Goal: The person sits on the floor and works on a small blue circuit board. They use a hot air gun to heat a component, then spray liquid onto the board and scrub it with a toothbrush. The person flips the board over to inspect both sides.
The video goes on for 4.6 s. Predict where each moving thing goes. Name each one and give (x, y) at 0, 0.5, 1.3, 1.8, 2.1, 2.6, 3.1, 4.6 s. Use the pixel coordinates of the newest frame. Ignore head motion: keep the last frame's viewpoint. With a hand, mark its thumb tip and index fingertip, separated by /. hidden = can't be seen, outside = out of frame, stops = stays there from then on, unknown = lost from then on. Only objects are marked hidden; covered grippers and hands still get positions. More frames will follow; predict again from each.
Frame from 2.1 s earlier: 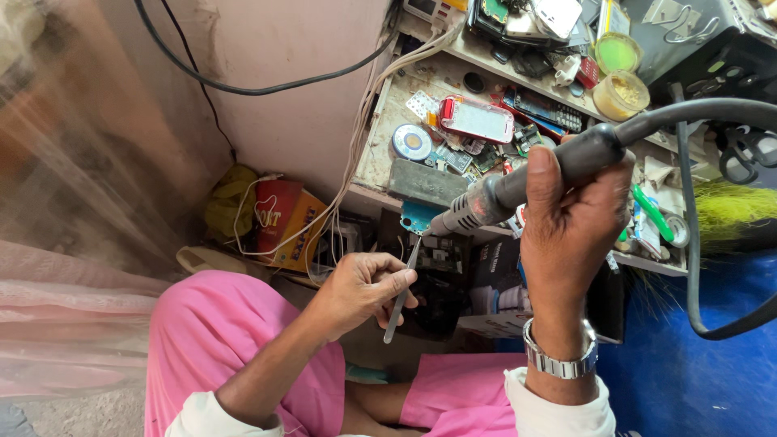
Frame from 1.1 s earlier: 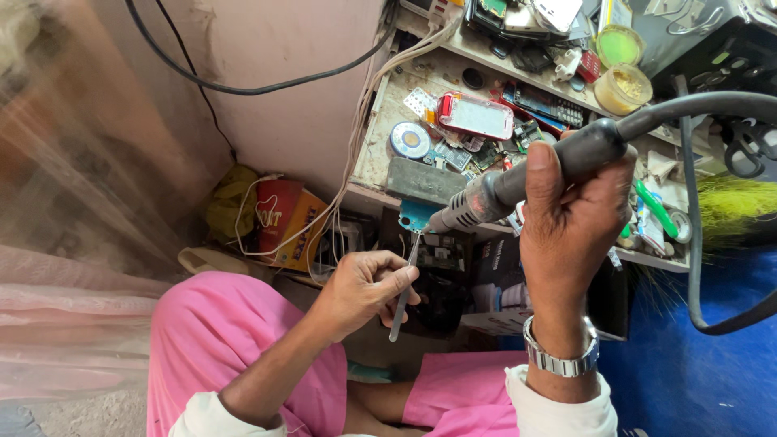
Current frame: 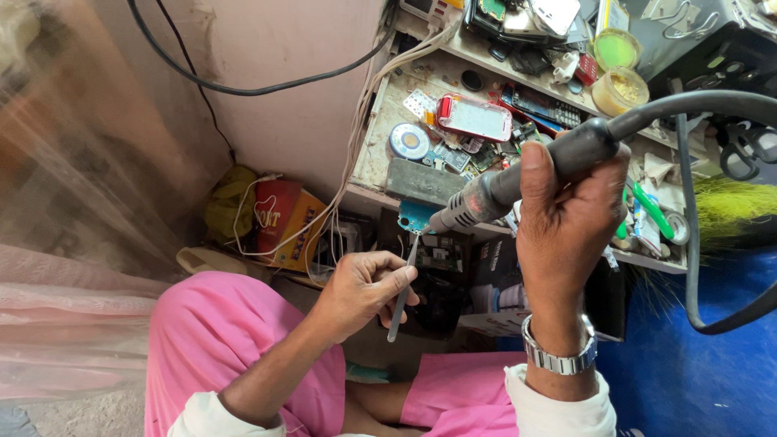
right hand: (531, 149)/(560, 156) (530, 144)/(558, 157) (519, 142)/(549, 154) stops

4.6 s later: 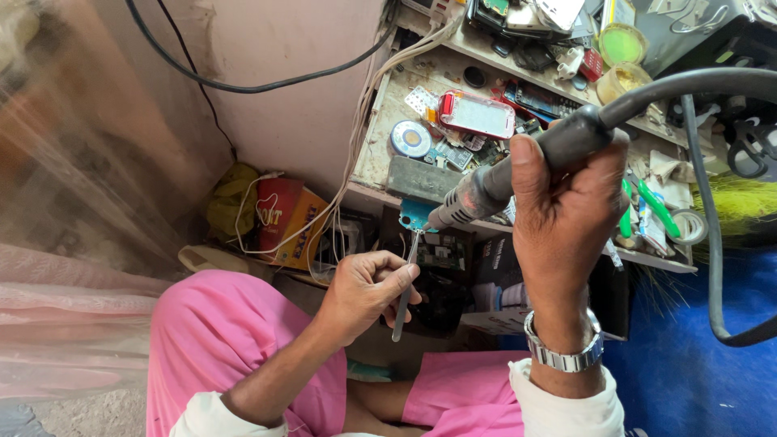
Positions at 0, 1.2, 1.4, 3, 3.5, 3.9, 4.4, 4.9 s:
right hand: (522, 145)/(555, 151) (518, 140)/(551, 150) (516, 141)/(549, 149) (507, 141)/(543, 148) (504, 143)/(540, 149) (504, 141)/(538, 149) (510, 138)/(548, 147) (515, 145)/(549, 151)

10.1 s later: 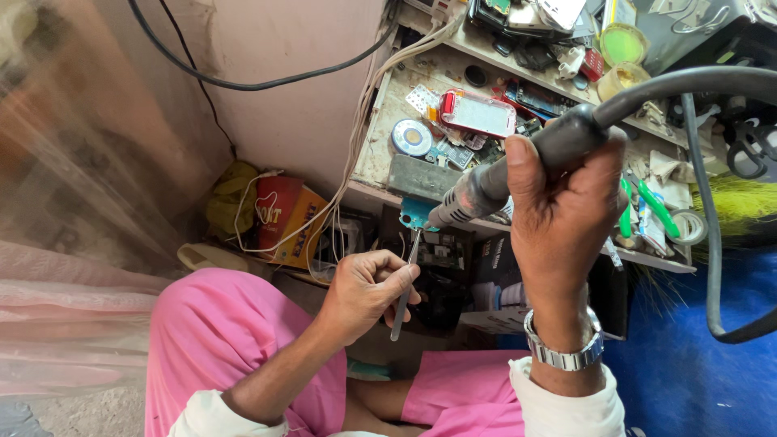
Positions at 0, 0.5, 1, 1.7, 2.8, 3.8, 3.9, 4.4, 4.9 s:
hot air gun: (507, 174) (504, 178) (498, 173) (492, 174) (504, 175) (494, 174) (497, 174) (522, 176) (699, 154)
right hand: (516, 143)/(551, 150) (512, 144)/(547, 156) (507, 141)/(543, 151) (501, 141)/(536, 153) (511, 147)/(547, 154) (502, 141)/(538, 150) (505, 141)/(541, 149) (551, 138)/(579, 151) outside/(733, 185)

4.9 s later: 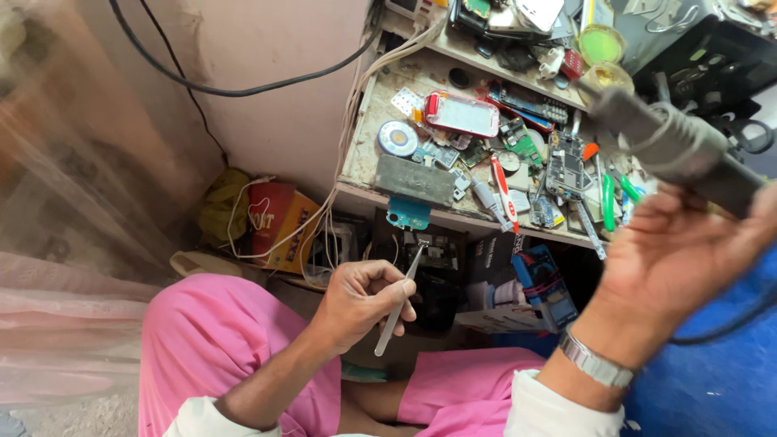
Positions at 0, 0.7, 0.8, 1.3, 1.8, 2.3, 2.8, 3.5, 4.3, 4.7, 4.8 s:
hot air gun: (680, 148) outside outside outside (683, 37) stops
metal tweezers: (399, 302) (401, 314) (406, 311) (410, 308) (404, 307) (399, 305) (402, 294) (439, 316) (494, 349) (554, 286) (571, 220)
tiny metal component: (424, 245) (435, 279) (434, 280) (432, 286) (423, 285) (428, 274) hidden hidden hidden hidden hidden
left hand: (408, 285)/(408, 295) (415, 310)/(402, 323) (413, 311)/(401, 323) (409, 313)/(401, 319) (402, 315)/(394, 317) (409, 304)/(399, 313) (391, 315)/(381, 307) (398, 327)/(394, 329) (494, 355)/(489, 357) (456, 313)/(456, 281) (417, 245)/(418, 210)
right hand: (762, 197)/(713, 176) (704, 65)/(675, 48) (718, 54)/(688, 41) (714, 38)/(660, 43) (725, 103)/outside (701, 116)/(715, 95) (622, 304)/(624, 295) (526, 390)/(532, 382) (450, 378)/(439, 375) (526, 317)/(519, 324) (559, 257)/(560, 266)

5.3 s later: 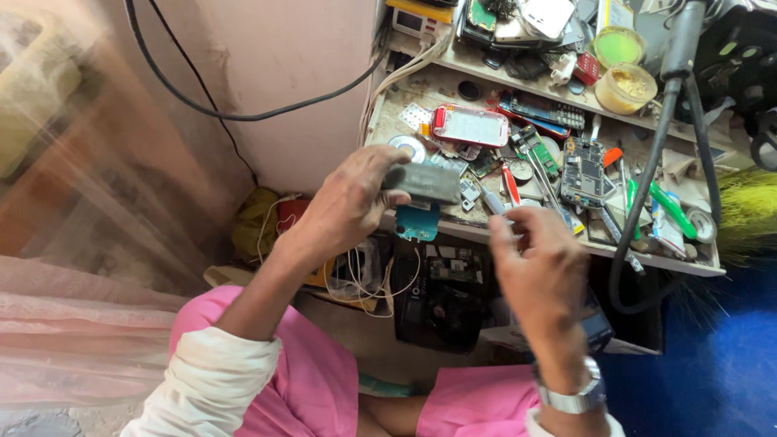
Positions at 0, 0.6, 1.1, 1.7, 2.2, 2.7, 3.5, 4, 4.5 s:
small blue circuit board: (416, 222) (415, 193) (466, 187) (523, 203) (440, 319) (429, 341) (388, 313) hidden hidden
grey rectangular block: (422, 182) (368, 143) (381, 155) (405, 161) stops
left hand: (403, 196)/(405, 154) (353, 166)/(333, 134) (366, 176)/(348, 144) (395, 186)/(374, 136) (400, 352)/(441, 265) (409, 368)/(442, 306) (379, 340)/(388, 284) (414, 300)/(430, 282) (403, 288)/(423, 272)
right hand: (498, 219)/(511, 219) (394, 204)/(441, 187) (465, 197)/(472, 194) (561, 206)/(497, 195) (468, 289)/(430, 294) (453, 306)/(427, 312) (642, 167)/(623, 175) outside outside

